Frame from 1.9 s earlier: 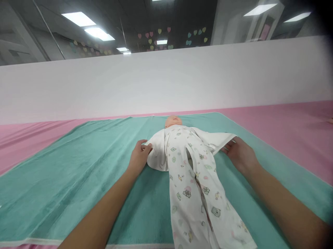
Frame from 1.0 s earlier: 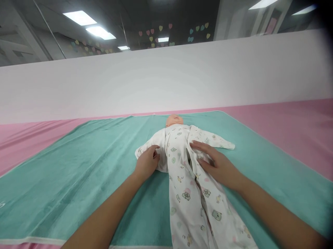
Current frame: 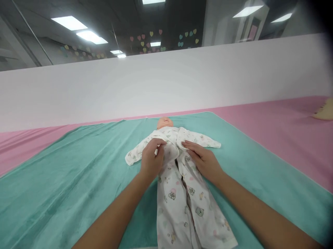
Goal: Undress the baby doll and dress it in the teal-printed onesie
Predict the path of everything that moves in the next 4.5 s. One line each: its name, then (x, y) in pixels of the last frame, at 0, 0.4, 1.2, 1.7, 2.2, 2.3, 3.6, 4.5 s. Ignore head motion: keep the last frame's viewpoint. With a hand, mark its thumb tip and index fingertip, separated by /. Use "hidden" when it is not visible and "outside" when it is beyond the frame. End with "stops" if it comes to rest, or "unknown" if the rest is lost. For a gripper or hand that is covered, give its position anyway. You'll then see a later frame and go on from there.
left hand: (162, 148)/(168, 147) (172, 155)/(179, 151) (169, 156)/(177, 154) (169, 157)/(177, 156) (168, 156)/(174, 155) (166, 155)/(172, 154) (169, 147)/(172, 137) (169, 163)/(171, 164)
right hand: (190, 151)/(182, 145) (187, 158)/(179, 154) (185, 129)/(189, 128) (169, 128)/(169, 125) (166, 138)/(162, 134) (166, 142)/(161, 135) (177, 143)/(173, 134) (177, 142)/(171, 135)

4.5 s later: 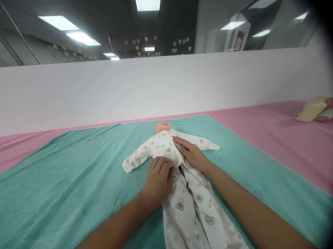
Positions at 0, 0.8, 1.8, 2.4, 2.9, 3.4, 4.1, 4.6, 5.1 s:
left hand: (172, 169)/(175, 170) (170, 168)/(171, 173) (173, 150)/(176, 148) (173, 149)/(174, 150) (173, 148)/(172, 149) (173, 150)/(173, 150) (174, 146)/(173, 148) (172, 152)/(174, 147) (173, 152)/(173, 152)
right hand: (179, 147)/(172, 139) (174, 153)/(180, 154) (180, 148)/(181, 152) (177, 147)/(177, 150) (176, 152)/(176, 150) (176, 152)/(176, 150) (176, 153)/(175, 150) (178, 151)/(176, 152) (178, 151)/(177, 152)

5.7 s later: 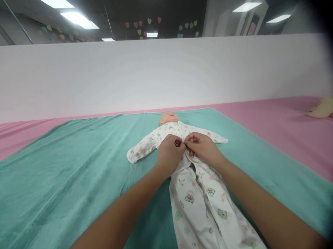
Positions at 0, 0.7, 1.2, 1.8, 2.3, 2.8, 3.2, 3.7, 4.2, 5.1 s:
left hand: (181, 144)/(182, 144) (177, 142)/(178, 137) (177, 143)/(179, 140) (176, 143)/(181, 139) (177, 144)/(182, 142) (175, 140)/(178, 136) (178, 129)/(180, 126) (175, 130)/(177, 127) (175, 129)/(176, 130) (174, 128)/(175, 129)

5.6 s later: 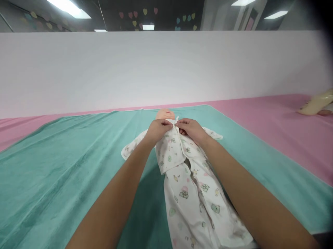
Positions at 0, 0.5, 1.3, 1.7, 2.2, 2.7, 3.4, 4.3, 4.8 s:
left hand: (172, 126)/(173, 128) (173, 127)/(173, 127) (173, 127)/(173, 128) (173, 127)/(173, 128) (173, 126)/(173, 128) (173, 127)/(173, 129) (174, 125)/(173, 129) (171, 126)/(170, 121) (171, 126)/(167, 117)

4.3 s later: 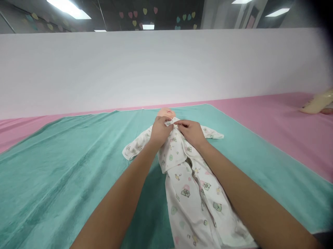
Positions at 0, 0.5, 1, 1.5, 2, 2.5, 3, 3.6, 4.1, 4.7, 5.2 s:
left hand: (172, 125)/(171, 120) (172, 125)/(168, 116) (171, 125)/(169, 117) (169, 124)/(169, 118) (167, 124)/(167, 117) (167, 125)/(170, 118) (166, 125)/(168, 118) stops
right hand: (181, 127)/(175, 125) (182, 126)/(176, 126) (175, 126)/(170, 122) (174, 126)/(171, 127) (175, 128)/(172, 120) (172, 130)/(170, 118) (170, 125)/(167, 121) (171, 119)/(169, 121) (174, 122)/(167, 120) stops

